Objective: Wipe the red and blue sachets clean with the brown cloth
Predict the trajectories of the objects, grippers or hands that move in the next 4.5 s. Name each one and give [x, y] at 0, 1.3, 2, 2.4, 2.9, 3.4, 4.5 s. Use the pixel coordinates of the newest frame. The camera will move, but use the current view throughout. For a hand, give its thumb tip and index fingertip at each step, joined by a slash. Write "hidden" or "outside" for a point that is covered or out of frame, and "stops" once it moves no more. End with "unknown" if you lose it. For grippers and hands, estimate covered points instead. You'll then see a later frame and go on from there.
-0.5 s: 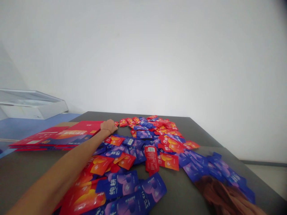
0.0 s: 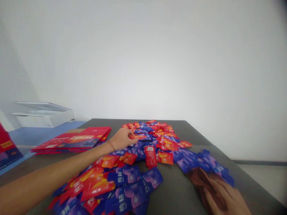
red sachet: [133, 137] [178, 198] [182, 201] [182, 201] [182, 201] [182, 201] [183, 207]
left hand: [138, 139]/[133, 137] [180, 188]/[179, 179] outside outside outside outside outside
right hand: [204, 192]/[206, 180] [204, 186]/[204, 177] [208, 187]/[207, 178] stops

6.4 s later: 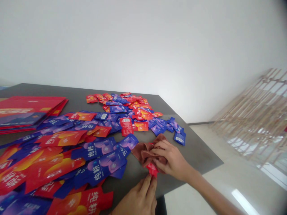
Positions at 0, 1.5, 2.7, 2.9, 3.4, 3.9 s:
red sachet: [152, 166] [154, 159] [155, 151] [150, 144] [144, 146] hidden
brown cloth: [149, 152] [168, 134] [172, 136] stops
left hand: [157, 198]/[157, 184] [160, 204]/[155, 186] [143, 177]/[157, 170] [139, 172]/[147, 158] [142, 182]/[143, 157] unknown
right hand: [155, 161]/[148, 156] [167, 135]/[166, 132] [174, 136]/[174, 134] stops

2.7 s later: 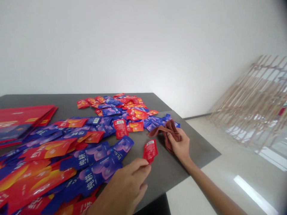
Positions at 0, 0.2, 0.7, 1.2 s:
red sachet: [150, 152] [144, 145] [139, 147] hidden
left hand: [139, 180]/[152, 171] [134, 175]/[142, 159] [138, 185]/[139, 158] unknown

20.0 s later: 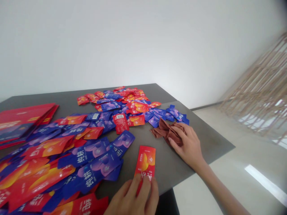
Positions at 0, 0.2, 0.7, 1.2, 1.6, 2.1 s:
red sachet: [146, 164] [146, 163] [149, 160] [156, 173] stops
left hand: [148, 193]/[155, 181] [158, 203]/[163, 173] [152, 180]/[153, 177] [146, 180]/[156, 161] [144, 181]/[153, 164] [144, 180]/[152, 165]

